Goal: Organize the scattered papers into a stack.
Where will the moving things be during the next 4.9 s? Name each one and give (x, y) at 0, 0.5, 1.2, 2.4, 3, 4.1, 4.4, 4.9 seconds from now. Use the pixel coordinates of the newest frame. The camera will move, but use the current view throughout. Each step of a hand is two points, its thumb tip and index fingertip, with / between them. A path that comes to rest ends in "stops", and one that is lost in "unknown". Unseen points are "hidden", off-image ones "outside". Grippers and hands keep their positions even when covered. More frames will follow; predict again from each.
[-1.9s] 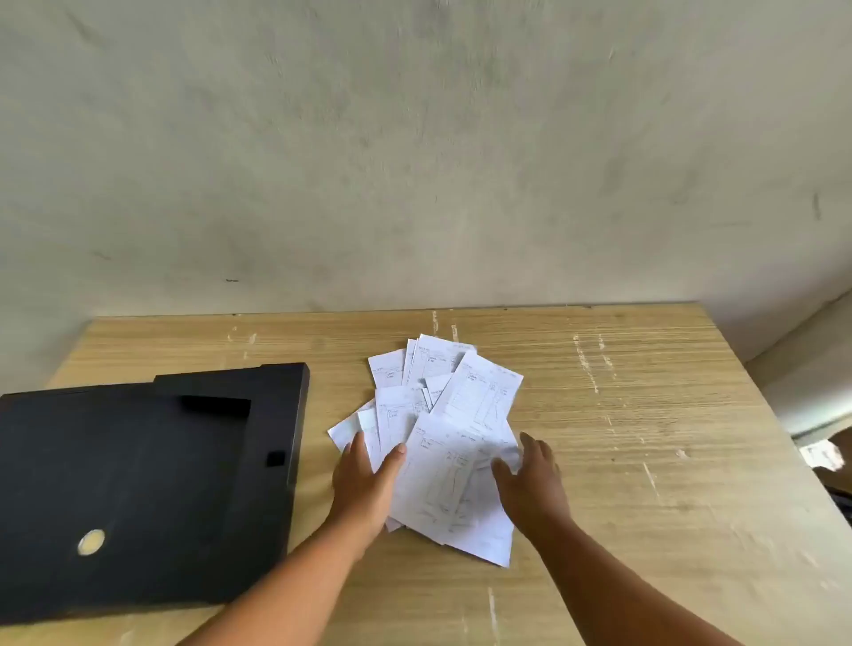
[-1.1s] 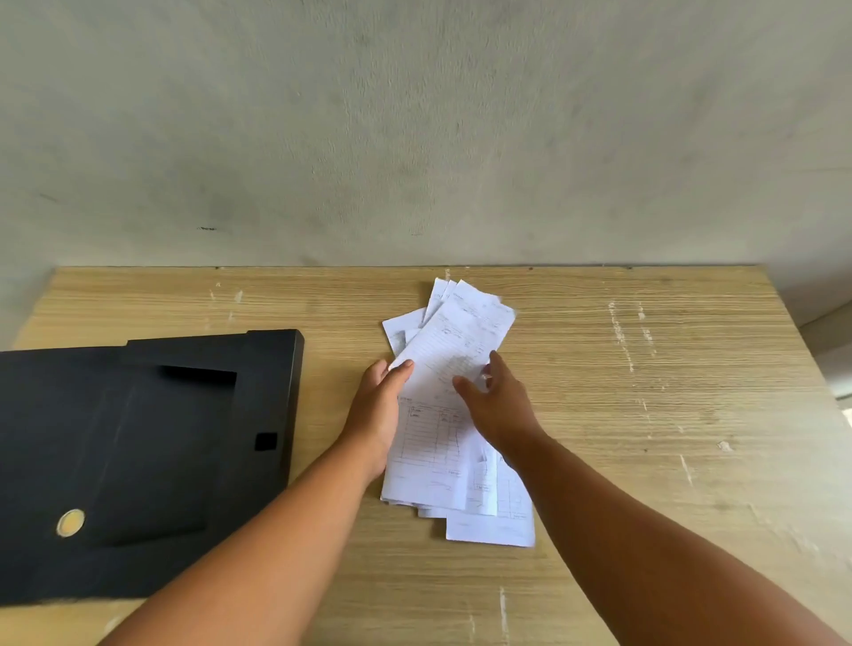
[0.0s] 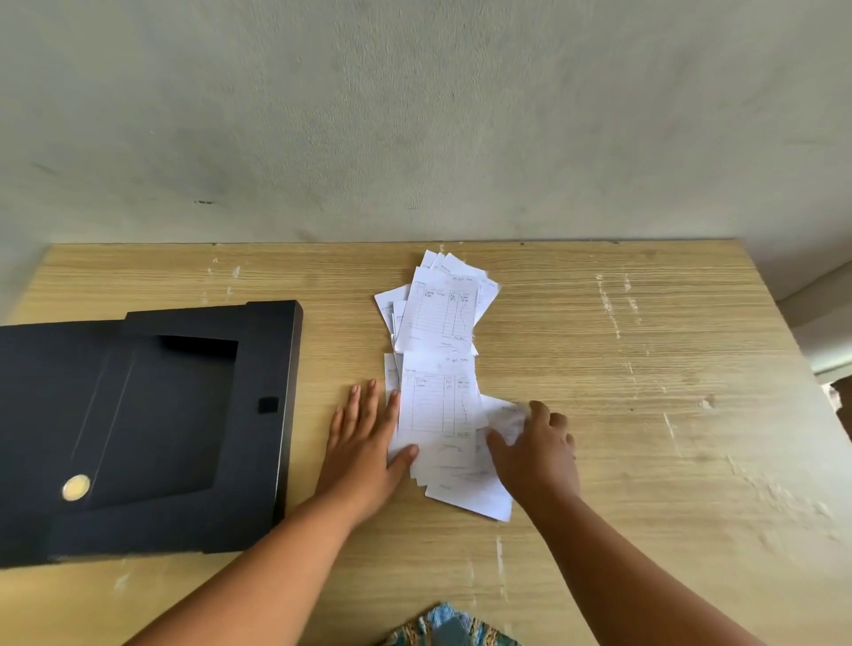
white paper receipts: (439, 380) (425, 371) (430, 368) (424, 364) (436, 351) (423, 362) stops
left hand: (412, 438)/(389, 383) (407, 448)/(389, 395) (426, 380)/(390, 318) (423, 386)/(394, 323) (424, 386)/(378, 319) (414, 406)/(392, 357) stops
right hand: (489, 431)/(531, 405) (446, 437)/(464, 396) (443, 350)/(463, 339) (419, 295)/(441, 292) (502, 277)/(501, 273) (430, 371)/(447, 362) (417, 369)/(429, 370) (433, 380)/(431, 375)

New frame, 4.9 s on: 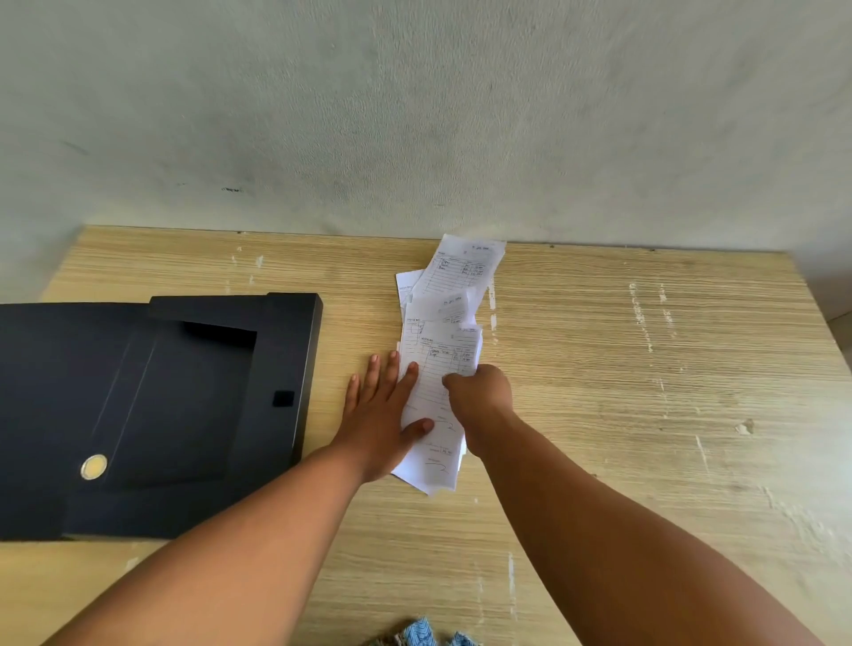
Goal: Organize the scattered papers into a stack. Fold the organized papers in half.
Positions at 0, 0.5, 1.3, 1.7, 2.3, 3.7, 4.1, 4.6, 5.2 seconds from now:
white paper receipts: (438, 364) (441, 389) (429, 424) (402, 409) (430, 398) (460, 317) (455, 350) (464, 331) (459, 348)
left hand: (430, 417)/(410, 358) (425, 394)/(405, 390) (413, 452)/(417, 435) (384, 412)/(387, 399) (395, 390)/(406, 388) (435, 343)/(422, 330) (445, 363)/(425, 340) (432, 347)/(421, 334) (448, 365)/(431, 340)
right hand: (452, 385)/(449, 379) (467, 411)/(456, 393) (470, 345)/(473, 345) (516, 348)/(512, 337) (497, 401)/(482, 387) (487, 355)/(490, 339) (479, 373)/(493, 357) (493, 357)/(498, 358) (478, 374)/(484, 362)

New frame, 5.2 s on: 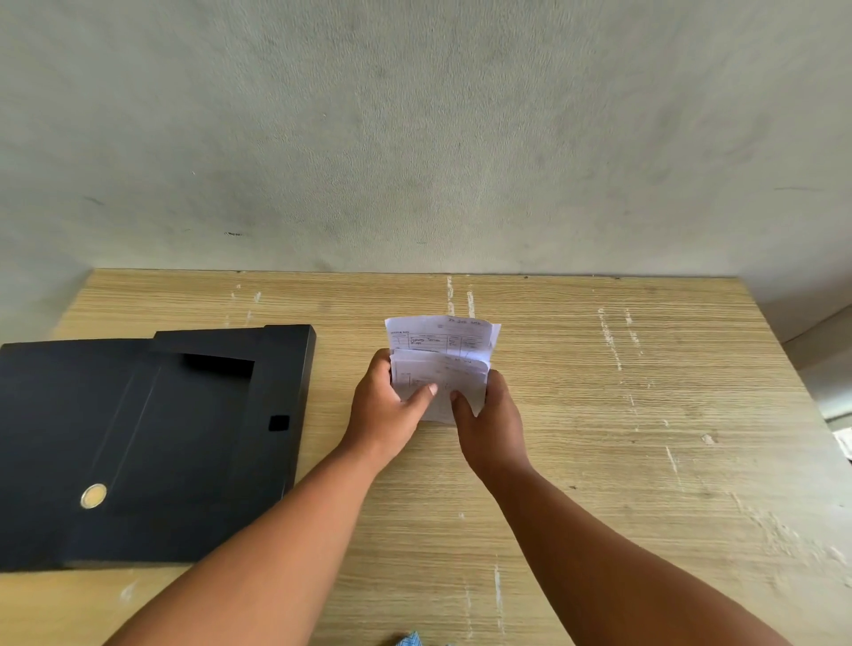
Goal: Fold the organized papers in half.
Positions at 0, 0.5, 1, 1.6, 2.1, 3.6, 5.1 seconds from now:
white paper receipts: (441, 369) (440, 372) (442, 381) (442, 394) (442, 396) (448, 413) (446, 400)
left hand: (431, 385)/(415, 362) (387, 317)/(412, 346) (405, 326)/(411, 353) (418, 384)/(419, 370) (417, 396)/(409, 390) (414, 403)/(406, 387) (407, 370)/(413, 384)
right hand: (458, 392)/(464, 381) (485, 333)/(462, 362) (476, 336)/(465, 354) (468, 396)/(468, 379) (474, 419)/(472, 416) (490, 410)/(492, 392) (492, 384)/(485, 398)

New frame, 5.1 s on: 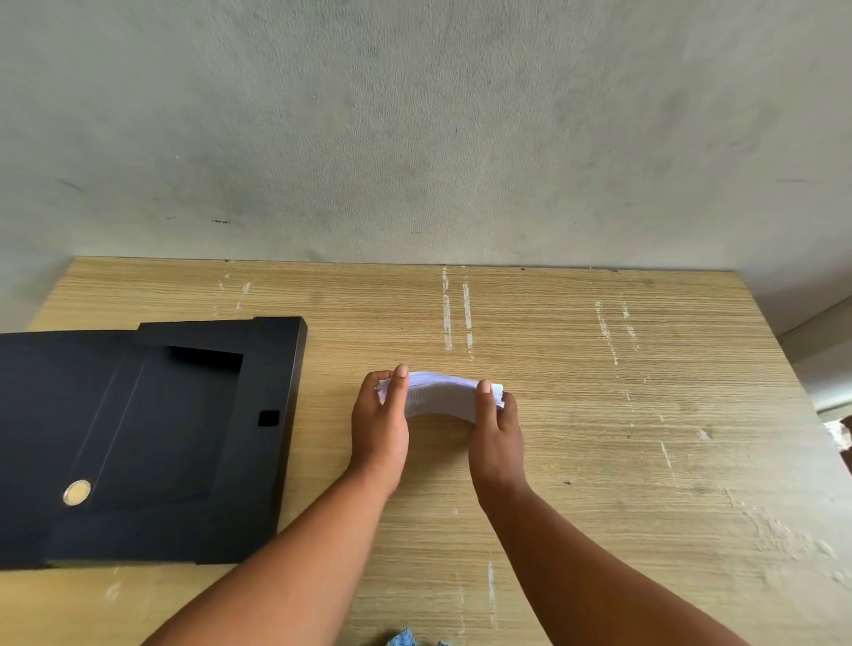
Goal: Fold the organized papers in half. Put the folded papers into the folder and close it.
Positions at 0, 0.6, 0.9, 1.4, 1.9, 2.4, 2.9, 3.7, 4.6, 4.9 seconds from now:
white paper receipts: (441, 396) (445, 401) (448, 403) (452, 411) (444, 390) (443, 399) (294, 389) (166, 428) (180, 418) (180, 418)
left hand: (400, 365)/(407, 379) (407, 397)/(398, 379) (403, 400)/(400, 384) (424, 386)/(432, 373) (419, 376)/(416, 364) (416, 410)/(414, 402) (288, 400)/(288, 390) (173, 441)/(157, 411) (77, 419)/(57, 413) outside
right hand: (487, 380)/(480, 393) (485, 411)/(487, 403) (486, 415)/(486, 407) (470, 393)/(475, 403) (469, 388)/(467, 388) (470, 429)/(466, 423) (341, 423)/(338, 419) (266, 421)/(302, 422) (146, 432)/(168, 404) outside/(34, 445)

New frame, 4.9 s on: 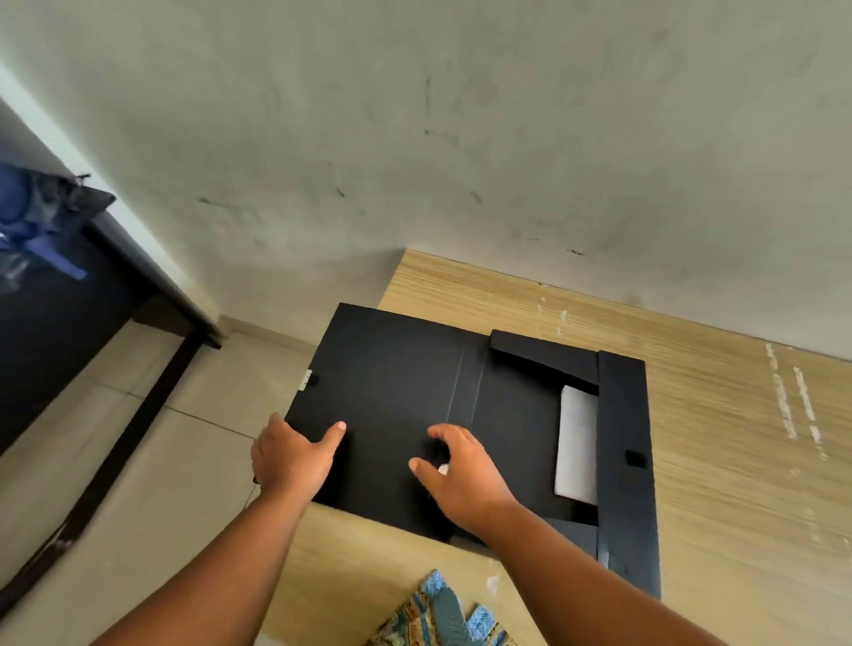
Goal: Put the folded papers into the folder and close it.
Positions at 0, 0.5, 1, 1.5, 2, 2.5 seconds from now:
black box folder: (473, 426) (477, 426) (550, 448) (562, 456) (557, 457) (600, 466)
left hand: (344, 422)/(294, 430) (311, 359)/(316, 386) (534, 391)/(538, 369) (549, 463)/(521, 408) (543, 467)/(515, 417) (597, 497)/(581, 417)
right hand: (414, 456)/(429, 423) (355, 380)/(380, 373) (580, 349)/(568, 341) (642, 462)/(656, 432) (619, 469)/(648, 431) (679, 515)/(709, 473)

